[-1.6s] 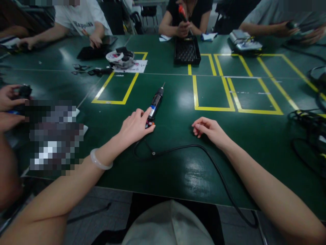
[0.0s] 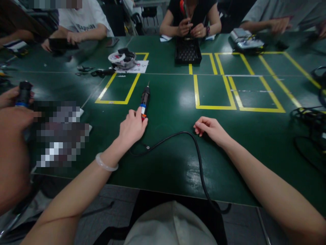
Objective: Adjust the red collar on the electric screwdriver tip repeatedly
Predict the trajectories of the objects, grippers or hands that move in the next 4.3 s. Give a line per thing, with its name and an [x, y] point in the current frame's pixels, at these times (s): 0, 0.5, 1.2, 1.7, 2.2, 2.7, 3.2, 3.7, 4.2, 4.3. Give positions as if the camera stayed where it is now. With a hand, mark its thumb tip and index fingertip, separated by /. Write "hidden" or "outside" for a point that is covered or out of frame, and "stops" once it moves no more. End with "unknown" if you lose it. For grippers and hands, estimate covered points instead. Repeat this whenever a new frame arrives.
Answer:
black corded electric screwdriver: [144, 103] [183, 113] [186, 113] [185, 112] [185, 114] [185, 113] [184, 112] [149, 102] [110, 90] [111, 90]
left hand: [149, 119]/[142, 109] [183, 131]/[181, 117] [186, 135]/[183, 117] [187, 135]/[182, 117] [186, 135]/[183, 118] [188, 134]/[184, 117] [184, 133]/[181, 116] [151, 120]/[146, 106] [115, 102]/[107, 96] [115, 100]/[106, 94]
right hand: [194, 123]/[196, 128] [188, 132]/[183, 127] [188, 130]/[189, 130] [187, 132]/[188, 132] [187, 133]/[189, 132] [189, 131]/[188, 132] [197, 123]/[195, 122] stops

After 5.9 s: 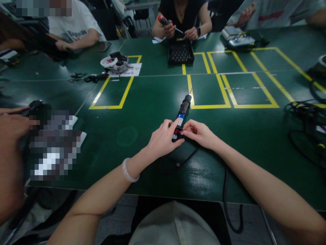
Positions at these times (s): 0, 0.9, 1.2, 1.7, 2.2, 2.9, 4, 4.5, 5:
black corded electric screwdriver: [182, 116] [181, 116] [181, 116] [182, 115] [158, 110] [108, 97] [138, 108] [179, 113] [182, 116]
left hand: [182, 139]/[179, 119] [180, 140]/[179, 120] [181, 140]/[179, 120] [182, 136]/[180, 119] [157, 131]/[154, 114] [113, 109]/[105, 100] [141, 122]/[135, 111] [178, 134]/[177, 119] [182, 139]/[180, 120]
right hand: [182, 133]/[185, 132] [183, 139]/[185, 136] [184, 138]/[185, 136] [187, 134]/[184, 129] [189, 128]/[188, 124] [188, 128]/[187, 125] [188, 125]/[189, 129] [183, 134]/[177, 129] [183, 130]/[189, 133]

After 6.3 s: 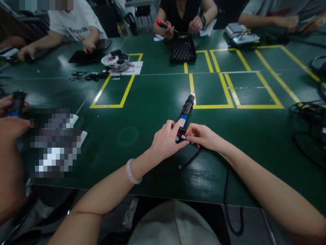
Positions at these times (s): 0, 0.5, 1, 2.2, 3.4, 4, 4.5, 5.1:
black corded electric screwdriver: [184, 116] [185, 116] [150, 105] [106, 96] [183, 118] stops
left hand: [187, 141]/[182, 120] [183, 138]/[182, 120] [150, 125]/[147, 110] [111, 106]/[103, 102] [186, 142]/[181, 121] stops
right hand: [184, 139]/[187, 137] [190, 127]/[192, 128] [192, 124]/[193, 126] [192, 126]/[192, 128] [185, 132]/[188, 134] [186, 131]/[189, 133] [187, 140]/[188, 137] [186, 139]/[194, 142]

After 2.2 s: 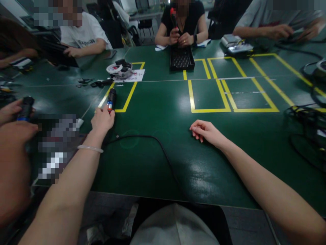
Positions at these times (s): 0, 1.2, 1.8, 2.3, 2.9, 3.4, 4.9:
black corded electric screwdriver: [111, 101] [181, 122] [181, 121] [181, 121] [182, 121] [182, 120] [107, 101]
left hand: [114, 111]/[108, 107] [185, 144]/[181, 124] [184, 144]/[180, 125] [184, 144]/[180, 125] [186, 144]/[180, 125] [185, 141]/[181, 123] [116, 115]/[103, 107]
right hand: [190, 128]/[191, 130] [184, 134]/[187, 136] [185, 133]/[188, 135] [185, 142]/[186, 139] [185, 141]/[193, 144] [189, 139]/[190, 144] [193, 129]/[193, 131]

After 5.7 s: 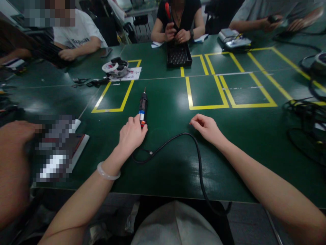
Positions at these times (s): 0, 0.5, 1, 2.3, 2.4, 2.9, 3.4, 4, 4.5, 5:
black corded electric screwdriver: [142, 111] [176, 118] [177, 118] [178, 118] [178, 118] [170, 117] [128, 106] [111, 99] [114, 101] [154, 112]
left hand: [146, 125]/[140, 116] [178, 136]/[175, 123] [183, 141]/[177, 123] [186, 141]/[177, 124] [184, 139]/[177, 123] [170, 138]/[167, 122] [132, 121]/[125, 109] [117, 113]/[106, 104] [115, 111]/[111, 110] [157, 128]/[150, 121]
right hand: [191, 122]/[191, 126] [181, 136]/[175, 133] [181, 132]/[186, 135] [182, 139]/[184, 137] [182, 138]/[184, 136] [192, 124]/[192, 125] [190, 126]/[190, 127] [189, 126]/[190, 127] [189, 126]/[190, 127] [186, 128]/[186, 130]

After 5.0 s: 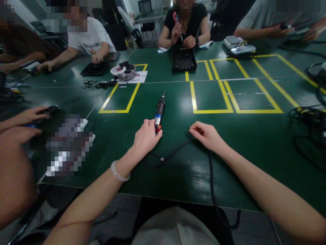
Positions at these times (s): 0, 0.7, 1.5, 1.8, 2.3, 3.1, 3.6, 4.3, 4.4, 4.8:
black corded electric screwdriver: [159, 114] [186, 122] [185, 123] [186, 123] [186, 122] [134, 104] [119, 100] [126, 104] [132, 107] [168, 117]
left hand: [161, 130]/[155, 123] [183, 146]/[182, 125] [183, 146]/[182, 126] [186, 148]/[182, 125] [185, 143]/[182, 126] [136, 119]/[130, 109] [122, 112]/[113, 105] [129, 115]/[123, 110] [136, 118]/[129, 113] [170, 133]/[165, 123]
right hand: [190, 131]/[191, 134] [186, 137]/[191, 140] [185, 144]/[186, 143] [185, 144]/[190, 142] [187, 139]/[191, 144] [191, 133]/[191, 136] [190, 134]/[190, 137] [190, 134]/[190, 138] [191, 133]/[191, 137] [189, 133]/[189, 135]

